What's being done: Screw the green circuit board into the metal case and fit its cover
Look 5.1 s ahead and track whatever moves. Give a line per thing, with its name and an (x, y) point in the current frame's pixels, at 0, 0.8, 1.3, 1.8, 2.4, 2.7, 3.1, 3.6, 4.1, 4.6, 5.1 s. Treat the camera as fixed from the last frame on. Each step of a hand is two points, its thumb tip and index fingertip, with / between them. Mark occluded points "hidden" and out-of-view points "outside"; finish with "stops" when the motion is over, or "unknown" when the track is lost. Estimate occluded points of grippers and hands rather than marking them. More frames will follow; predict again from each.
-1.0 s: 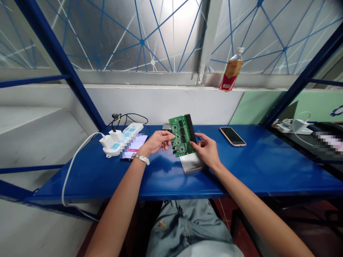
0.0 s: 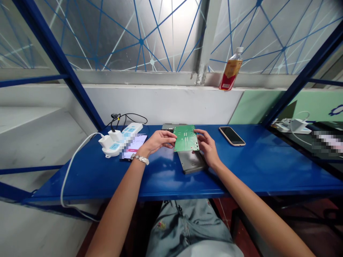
green circuit board: (186, 138) (184, 137) (182, 135) (181, 138) (179, 139) (181, 137) (180, 133) (184, 136) (185, 142) (181, 137) (188, 136)
left hand: (177, 141)/(175, 139) (177, 137)/(173, 136) (175, 136)/(173, 134) (178, 138)/(178, 135) (177, 132)/(178, 131) (181, 140)/(181, 128) (186, 147)/(179, 123) (186, 152)/(180, 121) (186, 150)/(182, 122) (187, 149)/(182, 124) (169, 138)/(174, 139)
right hand: (198, 144)/(195, 132) (193, 140)/(195, 127) (191, 147)/(190, 126) (185, 154)/(183, 134) (182, 154)/(185, 148) (182, 153)/(186, 149) (184, 149)/(185, 144) (186, 141)/(183, 141) (186, 144)/(185, 137) (192, 138)/(196, 136) (200, 132)/(205, 135)

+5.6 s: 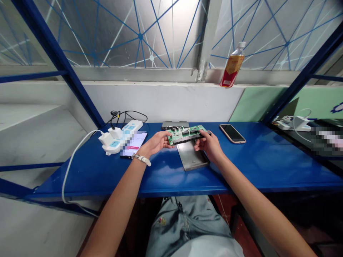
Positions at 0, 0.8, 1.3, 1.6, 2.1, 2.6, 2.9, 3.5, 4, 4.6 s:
green circuit board: (187, 134) (188, 134) (184, 133) (181, 134) (182, 141) (187, 146) (188, 148) (186, 147) (185, 146) (182, 138)
left hand: (171, 135)/(171, 136) (173, 136)/(171, 137) (165, 125)/(169, 133) (162, 126)/(160, 137) (177, 130)/(176, 140) (189, 141)/(187, 141) (189, 142)/(187, 143) (186, 138)/(189, 138) (188, 140)/(190, 137) (184, 140)/(180, 129)
right hand: (199, 129)/(202, 134) (199, 129)/(203, 134) (197, 131)/(202, 136) (193, 135)/(197, 137) (188, 138)/(187, 137) (185, 141)/(180, 136) (185, 142)/(181, 136) (186, 140)/(183, 133) (187, 140)/(184, 134) (183, 146)/(184, 143)

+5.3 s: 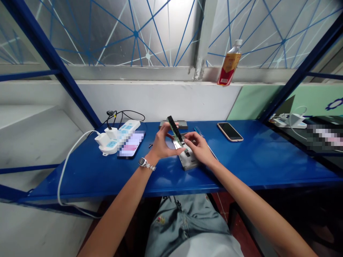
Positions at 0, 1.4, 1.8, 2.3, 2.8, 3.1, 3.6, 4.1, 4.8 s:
green circuit board: (178, 135) (184, 140) (182, 136) (184, 136) (180, 140) (179, 138) (179, 137) (183, 135) (188, 141)
left hand: (185, 150)/(179, 126) (187, 141)/(179, 144) (177, 132)/(171, 139) (178, 134)/(178, 134) (181, 136)/(181, 139) (180, 133)/(180, 137) (178, 131)/(177, 134) (176, 130)/(173, 133) (188, 140)/(183, 137)
right hand: (185, 139)/(185, 138) (187, 140)/(191, 146) (190, 138)/(194, 140) (185, 144)/(190, 147) (178, 156)/(185, 153) (181, 152)/(183, 146) (182, 151)/(180, 139) (191, 136)/(188, 141) (182, 146)/(183, 152)

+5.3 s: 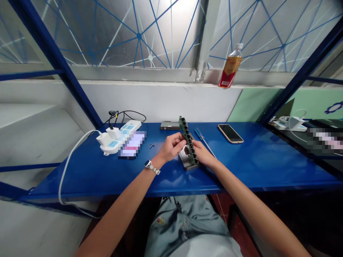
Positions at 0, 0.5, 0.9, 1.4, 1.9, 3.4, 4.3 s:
green circuit board: (189, 141) (191, 139) (188, 139) (192, 133) (187, 143) (184, 136) (178, 139)
left hand: (188, 141)/(182, 145) (192, 147)/(185, 147) (191, 148)/(184, 148) (187, 143)/(183, 146) (185, 138)/(184, 143) (179, 136)/(178, 141) (180, 136)/(183, 133)
right hand: (185, 145)/(185, 150) (187, 139)/(191, 141) (190, 137)/(191, 140) (189, 142)/(189, 139) (191, 141)/(187, 139) (196, 144)/(193, 133) (181, 161)/(181, 136)

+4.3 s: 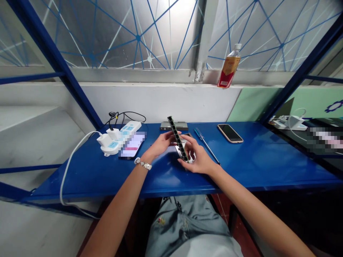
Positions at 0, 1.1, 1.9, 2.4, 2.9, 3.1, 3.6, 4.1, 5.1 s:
green circuit board: (178, 139) (183, 134) (187, 145) (192, 143) (183, 142) (183, 140) (178, 136) (174, 138) (182, 143)
left hand: (180, 136)/(182, 134) (176, 134)/(175, 133) (186, 142)/(182, 140) (175, 130)/(176, 129) (180, 136)/(177, 138) (177, 135)/(173, 134) (175, 130)/(179, 132) (173, 133)/(182, 126) (176, 134)/(171, 129)
right hand: (180, 161)/(180, 136) (190, 142)/(192, 129) (184, 145)/(180, 137) (186, 150)/(183, 140) (186, 141)/(185, 136) (190, 144)/(189, 130) (180, 158)/(187, 128) (176, 164)/(181, 137) (189, 147)/(191, 139)

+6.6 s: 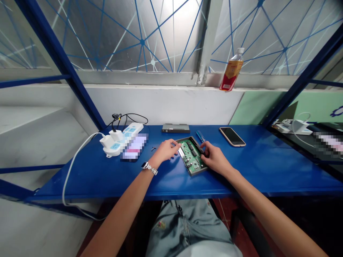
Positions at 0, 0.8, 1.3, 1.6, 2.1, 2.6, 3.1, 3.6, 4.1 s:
green circuit board: (192, 156) (192, 156) (185, 155) stops
open metal case tray: (193, 156) (193, 156) (185, 154) stops
blue-handled screwdriver: (203, 141) (203, 141) (203, 141) (208, 148) (211, 145) (213, 128) (211, 129) (216, 126) (202, 114)
small screw: (154, 148) (154, 148) (155, 147) (155, 148) (160, 140) (177, 135) (178, 134) (181, 135) (188, 138)
left hand: (183, 145)/(179, 148) (154, 139)/(156, 140) (153, 147)/(154, 146) (152, 148)/(154, 149) (160, 140)/(160, 141) (174, 134)/(172, 135) (175, 134)/(174, 134) (178, 136)/(177, 137) (184, 130)/(184, 135)
right hand: (204, 157)/(200, 150) (200, 151)/(199, 144) (190, 149)/(191, 143) (200, 141)/(205, 141) (206, 141)/(210, 147) (204, 124)/(199, 130) (201, 127)/(196, 132) (203, 126)/(196, 131) (193, 116)/(194, 128)

